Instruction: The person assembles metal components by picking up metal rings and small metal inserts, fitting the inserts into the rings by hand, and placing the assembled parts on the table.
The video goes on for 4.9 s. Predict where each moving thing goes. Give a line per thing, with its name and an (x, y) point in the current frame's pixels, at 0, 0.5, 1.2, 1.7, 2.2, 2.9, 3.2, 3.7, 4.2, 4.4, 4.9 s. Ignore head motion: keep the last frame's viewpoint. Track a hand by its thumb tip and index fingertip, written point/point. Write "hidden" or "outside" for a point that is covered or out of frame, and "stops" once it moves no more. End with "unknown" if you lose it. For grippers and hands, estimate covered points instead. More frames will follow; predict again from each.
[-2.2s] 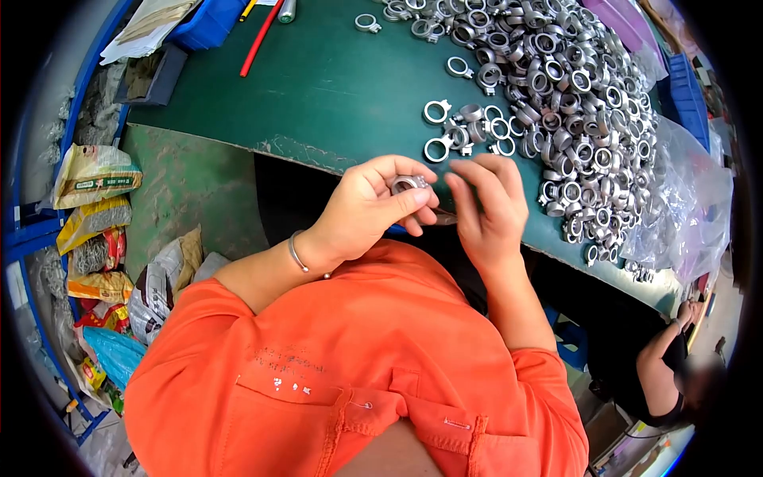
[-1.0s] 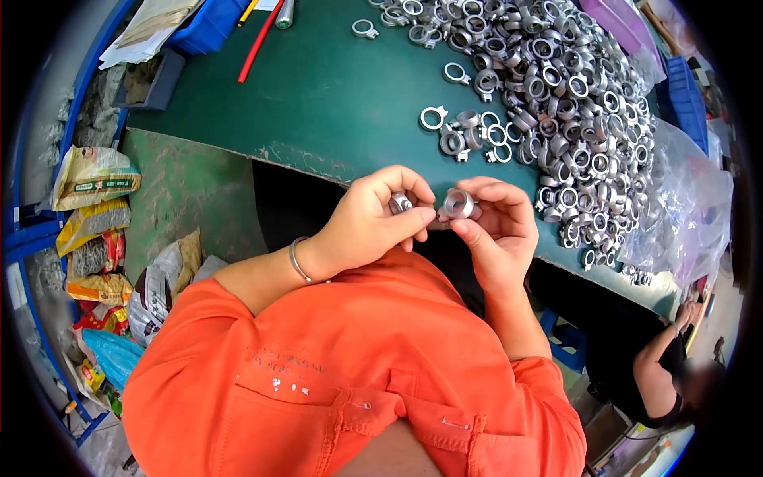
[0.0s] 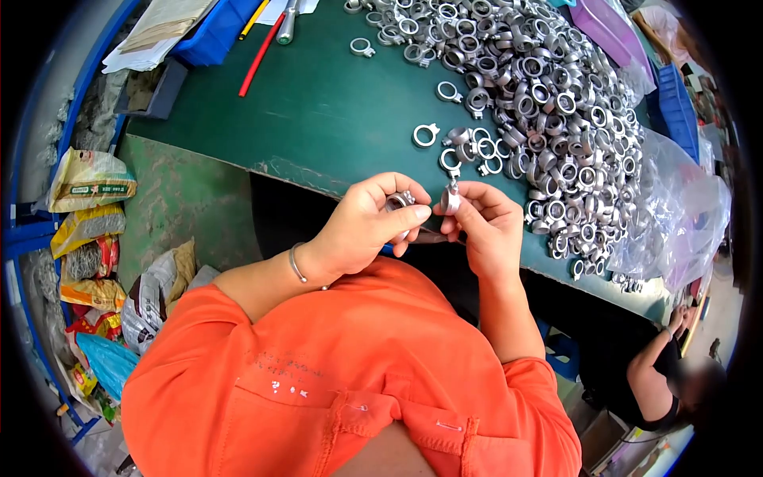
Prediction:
silver metal ring: (399, 202) (401, 216) (393, 249) hidden hidden hidden hidden hidden hidden hidden hidden
silver metal ring: (451, 199) (437, 214) hidden hidden hidden hidden hidden hidden hidden hidden hidden
silver metal ring: (451, 159) (451, 159) (448, 161) (441, 216) (437, 218) (375, 181) (388, 202) (398, 219) hidden hidden hidden
silver metal ring: (424, 136) (424, 136) (424, 136) (424, 136) (424, 136) (424, 155) (426, 196) (435, 210) (413, 212) (395, 215) (385, 204)
silver metal ring: hidden hidden hidden (460, 137) (460, 137) (460, 137) (460, 137) (460, 137) (460, 137) (457, 138) (433, 201)
left hand: (425, 208)/(425, 199) (430, 224)/(431, 219) (403, 227)/(417, 236) (424, 214)/(426, 222) (421, 232)/(427, 227) (393, 185)/(397, 170) (421, 211)/(422, 206) (421, 226)/(422, 217) (407, 193)/(426, 190) (403, 187)/(418, 189) (419, 209)/(423, 208)
right hand: (454, 197)/(447, 188) (445, 207)/(438, 195) (452, 181)/(453, 170) (444, 226)/(455, 214) (429, 233)/(441, 203) (427, 173)/(431, 163) (428, 215)/(430, 210) (435, 229)/(458, 200) (421, 232)/(433, 213) (472, 151)/(468, 132) (420, 221)/(434, 209)

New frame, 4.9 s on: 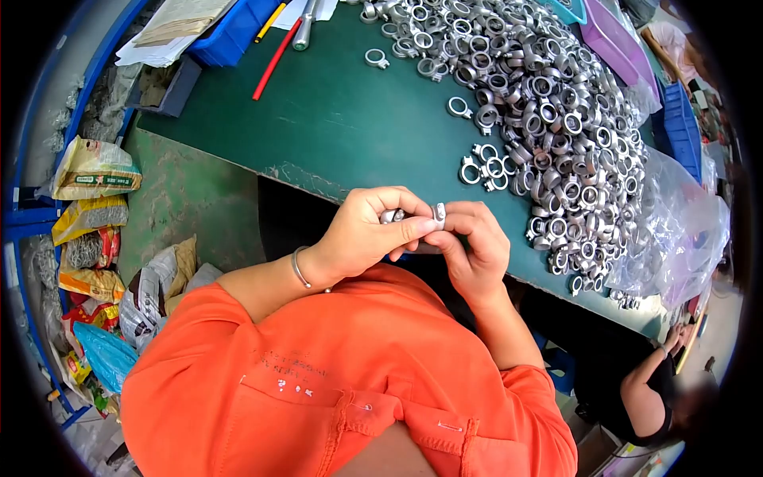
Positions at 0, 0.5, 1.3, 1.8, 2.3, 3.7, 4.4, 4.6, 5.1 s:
silver metal ring: (393, 216) (399, 232) (394, 224) (385, 185) (388, 183) (403, 231) hidden hidden hidden
silver metal ring: (440, 215) (443, 232) (444, 224) (539, 32) hidden hidden hidden hidden hidden
silver metal ring: (470, 174) (470, 174) (470, 174) (470, 174) (470, 174) (448, 228) hidden hidden hidden
silver metal ring: hidden hidden hidden hidden hidden (491, 167) (481, 187) (468, 210) (452, 228)
left hand: (426, 222)/(430, 221) (431, 241)/(432, 234) (426, 227)/(431, 221) (418, 180)/(414, 167) (416, 178)/(416, 169) (432, 235)/(436, 223) (416, 248)/(427, 250) (432, 254)/(440, 255) (440, 237)/(443, 236)
right hand: (426, 234)/(441, 222) (446, 227)/(442, 214) (442, 243)/(454, 227) (548, 20)/(540, 23) (501, 169)/(503, 161) (464, 229)/(461, 214) (478, 201)/(488, 196) (467, 225)/(479, 218) (450, 244)/(472, 232)

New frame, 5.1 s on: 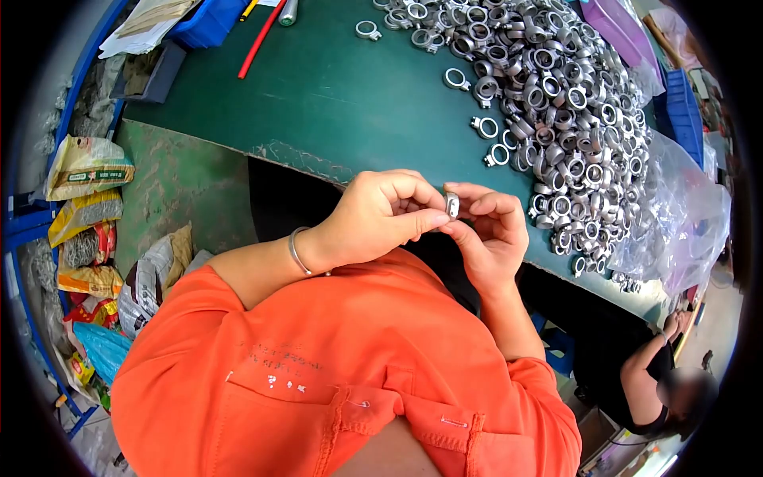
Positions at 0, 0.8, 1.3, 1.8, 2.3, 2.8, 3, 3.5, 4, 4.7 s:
silver metal ring: (452, 205) (455, 208) (482, 135) hidden hidden hidden hidden hidden hidden hidden
silver metal ring: (498, 154) (498, 154) (498, 154) (498, 154) (459, 178) (457, 196) (451, 197) (456, 208) (422, 204) (432, 164)
silver metal ring: (486, 126) (486, 126) (486, 126) (486, 126) (486, 126) (486, 126) (486, 126) (486, 126) (486, 126) (472, 173)
left hand: (439, 215)/(442, 214) (435, 216)/(438, 204) (424, 155)/(423, 153) (418, 153)/(417, 151) (440, 192)/(440, 185) (438, 186)/(439, 187) (439, 206)/(439, 204) (440, 218)/(442, 214) (428, 162)/(446, 180) (465, 181)/(464, 180)
right hand: (449, 222)/(473, 209) (473, 215)/(467, 190) (491, 127)/(486, 113) (557, 83)/(551, 77) (462, 195)/(469, 187) (450, 217)/(464, 205) (449, 216)/(455, 207) (472, 193)/(452, 187) (455, 216)/(462, 197) (470, 193)/(481, 184)

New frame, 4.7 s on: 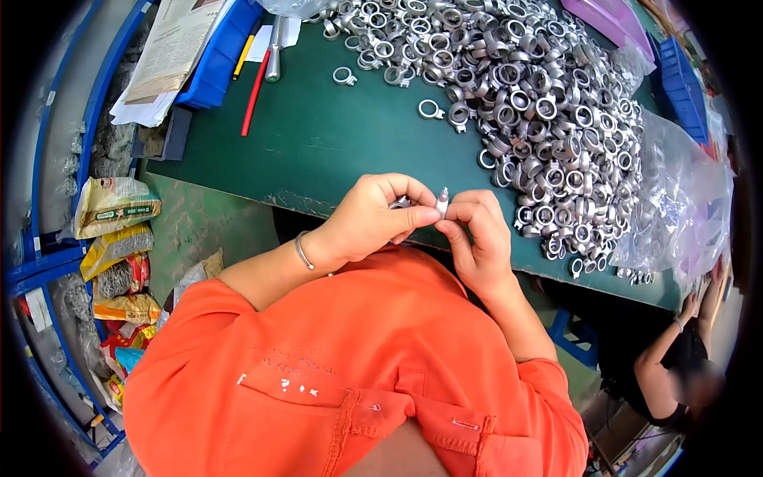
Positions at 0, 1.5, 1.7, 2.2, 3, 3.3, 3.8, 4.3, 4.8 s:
silver metal ring: (401, 204) (391, 175) (390, 182) (390, 184) (389, 189) (386, 184) (385, 183) (371, 187) (375, 184)
silver metal ring: hidden (451, 118) (451, 118) (451, 118) (414, 169) (422, 167) (425, 174) (395, 182) hidden
silver metal ring: (429, 109) (429, 109) (429, 109) (429, 109) (429, 109) (429, 109) (429, 109) (429, 109) (413, 152)
left hand: (432, 214)/(433, 213) (422, 175)/(426, 183) (424, 192)/(425, 194) (424, 194)/(428, 188) (407, 165)/(411, 171) (418, 186)/(416, 180) (420, 195)/(418, 182) (389, 152)/(413, 162) (389, 157)/(398, 162)
right hand: (442, 221)/(448, 214) (432, 198)/(436, 189) (440, 198)/(440, 191) (450, 189)/(446, 177) (427, 182)/(425, 176) (429, 186)/(437, 162) (431, 194)/(451, 172) (424, 192)/(429, 184) (418, 165)/(421, 158)

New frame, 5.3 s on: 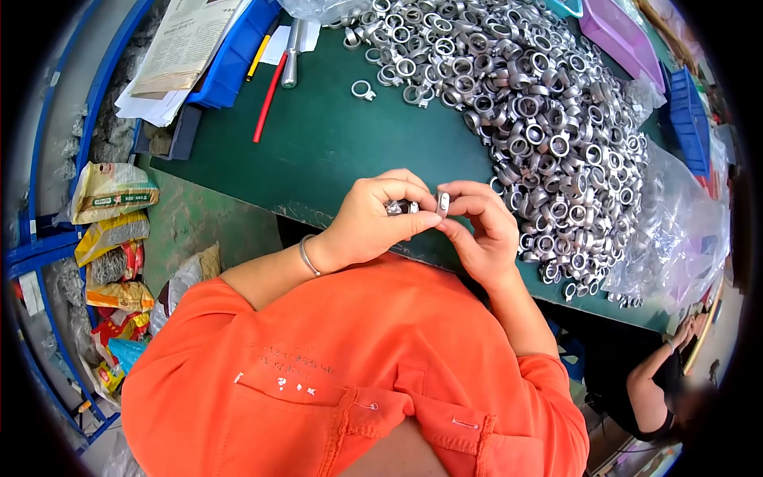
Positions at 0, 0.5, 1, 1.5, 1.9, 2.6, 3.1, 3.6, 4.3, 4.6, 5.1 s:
silver metal ring: (398, 207) (383, 216) (315, 269) hidden hidden hidden hidden hidden hidden hidden hidden
silver metal ring: (442, 204) (436, 203) (322, 268) hidden hidden hidden hidden hidden hidden hidden hidden
silver metal ring: hidden hidden hidden (442, 208) (444, 212) (446, 240) (444, 242) (418, 241) hidden hidden hidden
silver metal ring: hidden hidden hidden (468, 202) (468, 202) (468, 202) (468, 202) (468, 202) (447, 232) (450, 234) (421, 244)
left hand: (432, 215)/(433, 210) (409, 190)/(425, 182) (320, 248)/(332, 249) (384, 194)/(402, 194) (360, 253)/(364, 249) (433, 252)/(435, 248) (435, 252)/(431, 246) (423, 212)/(443, 226) (435, 247)/(437, 242) (434, 248)/(437, 243) (425, 220)/(434, 225)
right hand: (438, 221)/(448, 205) (433, 224)/(434, 219) (357, 103)/(367, 80) (488, 197)/(493, 179) (442, 224)/(448, 212) (444, 256)/(460, 241) (445, 250)/(464, 251) (451, 240)/(462, 230) (460, 238)/(460, 214) (442, 253)/(450, 221) (465, 195)/(472, 193)

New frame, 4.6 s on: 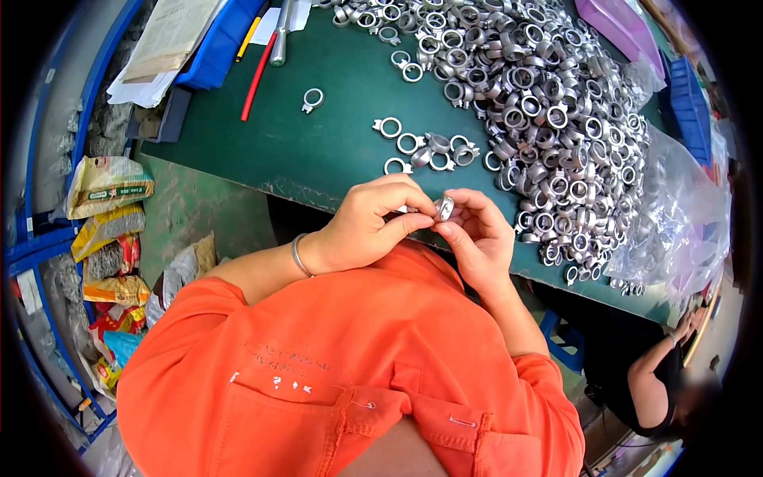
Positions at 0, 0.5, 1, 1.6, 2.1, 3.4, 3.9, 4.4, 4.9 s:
silver metal ring: (444, 209) (413, 220) (402, 199) (399, 226) hidden hidden hidden hidden hidden
silver metal ring: (464, 156) (469, 155) (442, 196) (444, 199) hidden hidden hidden hidden hidden
silver metal ring: (440, 161) (440, 161) (440, 161) (440, 161) (434, 154) (340, 244) hidden hidden hidden
silver metal ring: hidden hidden (458, 143) (458, 143) (458, 143) (446, 177) (447, 223) (423, 222) (430, 203)
left hand: (426, 222)/(429, 215) (416, 193)/(426, 199) (430, 207)/(434, 202) (420, 197)/(431, 188) (407, 191)/(409, 191) (334, 225)/(350, 233) (386, 214)/(393, 214) (412, 230)/(418, 209) (418, 196)/(421, 179)
right hand: (435, 228)/(444, 194) (459, 167)/(466, 165) (443, 210)/(443, 203) (438, 212)/(449, 197) (431, 165)/(433, 159) (438, 189)/(454, 182) (448, 237)/(471, 220) (427, 230)/(446, 222) (444, 214)/(459, 214)

